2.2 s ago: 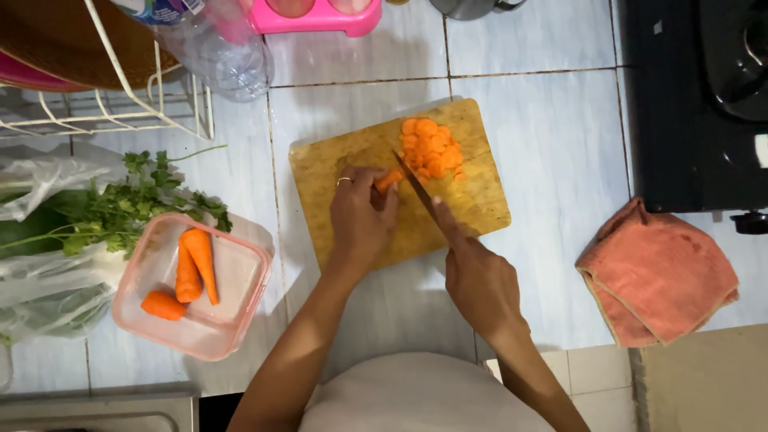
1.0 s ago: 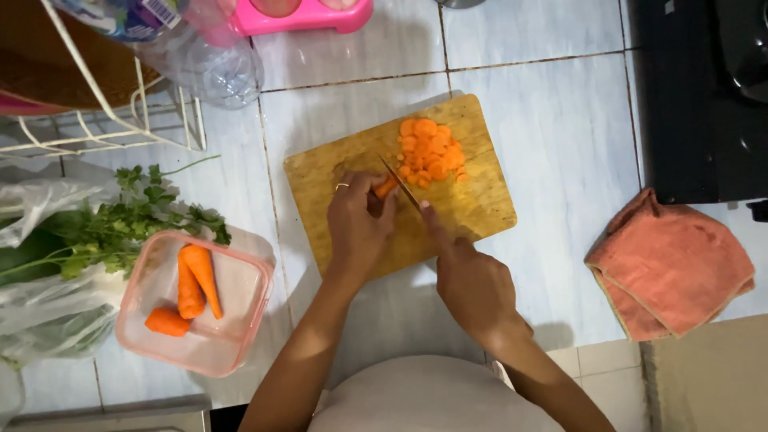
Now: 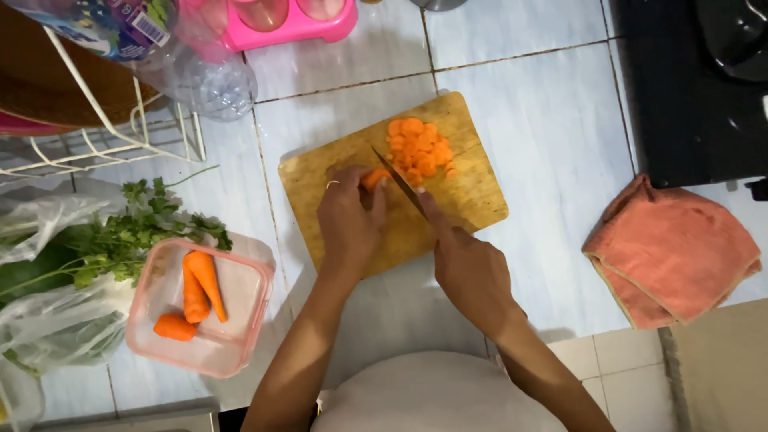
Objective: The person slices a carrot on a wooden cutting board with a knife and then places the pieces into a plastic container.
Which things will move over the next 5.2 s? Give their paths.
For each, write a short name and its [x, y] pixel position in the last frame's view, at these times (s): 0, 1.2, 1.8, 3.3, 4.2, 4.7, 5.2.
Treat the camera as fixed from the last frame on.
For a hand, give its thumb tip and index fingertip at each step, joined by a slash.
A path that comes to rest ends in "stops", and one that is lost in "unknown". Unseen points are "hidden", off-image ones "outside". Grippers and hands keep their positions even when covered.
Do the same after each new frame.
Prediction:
kitchen knife: [408, 192] [412, 194] [402, 187] [398, 187] [391, 184] [392, 177] [393, 184]
left hand: [383, 183]/[372, 173] [388, 192]/[376, 183] stops
right hand: [446, 244]/[431, 192] [451, 248]/[434, 196] [437, 234]/[421, 182] [431, 236]/[417, 185] [427, 233]/[406, 184] [426, 222]/[408, 169] [424, 231]/[408, 179]

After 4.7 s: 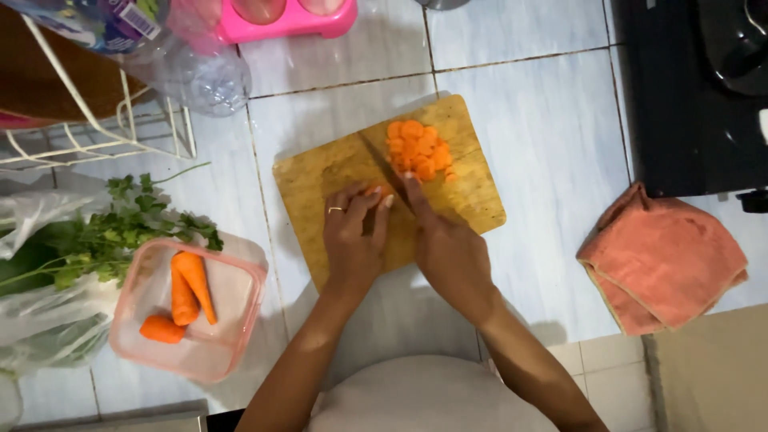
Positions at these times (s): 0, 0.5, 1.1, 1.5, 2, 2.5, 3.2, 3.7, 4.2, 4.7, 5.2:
kitchen knife: [395, 181] [396, 189] [403, 184] [392, 184] [388, 182] [438, 197] [410, 200] [408, 202] [394, 182] [400, 199] [413, 195]
right hand: [428, 228]/[412, 174] [427, 238]/[412, 185] [433, 232]/[421, 177] [426, 234]/[408, 181] [422, 233]/[406, 177] [448, 254]/[454, 219] [448, 273]/[454, 254] [445, 274]/[454, 267] [426, 250]/[443, 253] [432, 264]/[448, 259] [446, 267]/[459, 269]

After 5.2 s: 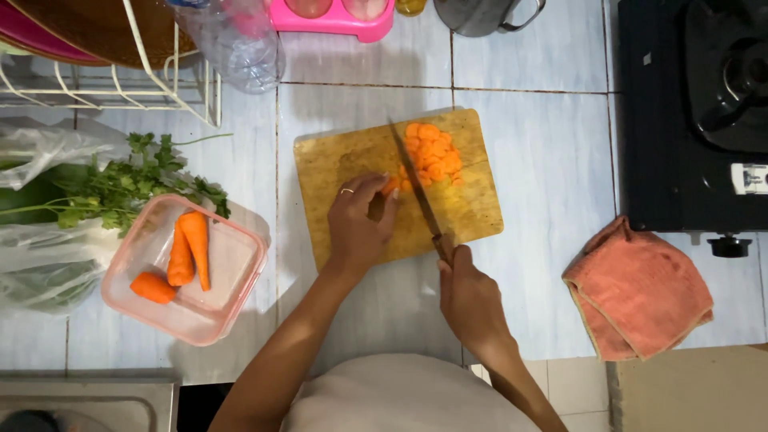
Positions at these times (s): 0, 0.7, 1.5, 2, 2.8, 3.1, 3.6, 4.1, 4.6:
kitchen knife: [419, 192] [417, 194] [398, 166] [411, 197] [396, 170] [411, 189] [407, 197] [392, 163] [416, 198]
right hand: [440, 263]/[451, 267] [437, 263]/[448, 269] [419, 231]/[431, 232] [434, 261]/[449, 265] [415, 230]/[425, 223] [435, 256]/[448, 259] [431, 267]/[446, 271] [413, 225]/[424, 218] [440, 268]/[449, 266]

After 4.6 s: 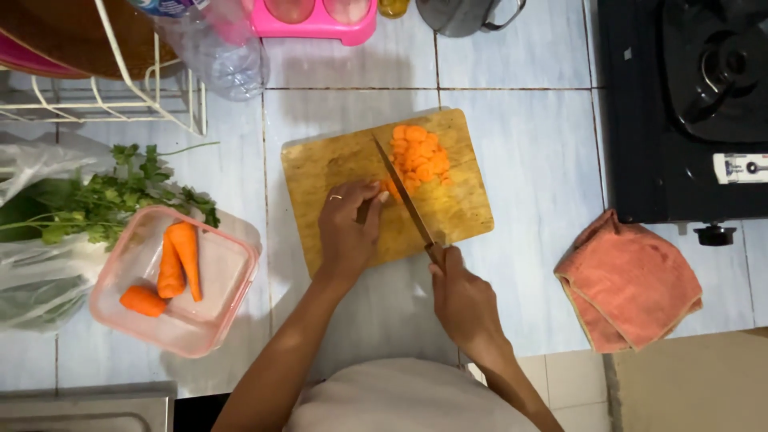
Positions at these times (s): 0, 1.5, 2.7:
kitchen knife: [407, 202] [392, 196] [403, 208]
right hand: [434, 269]/[443, 267] [418, 259]/[429, 255] [428, 266]/[438, 261]

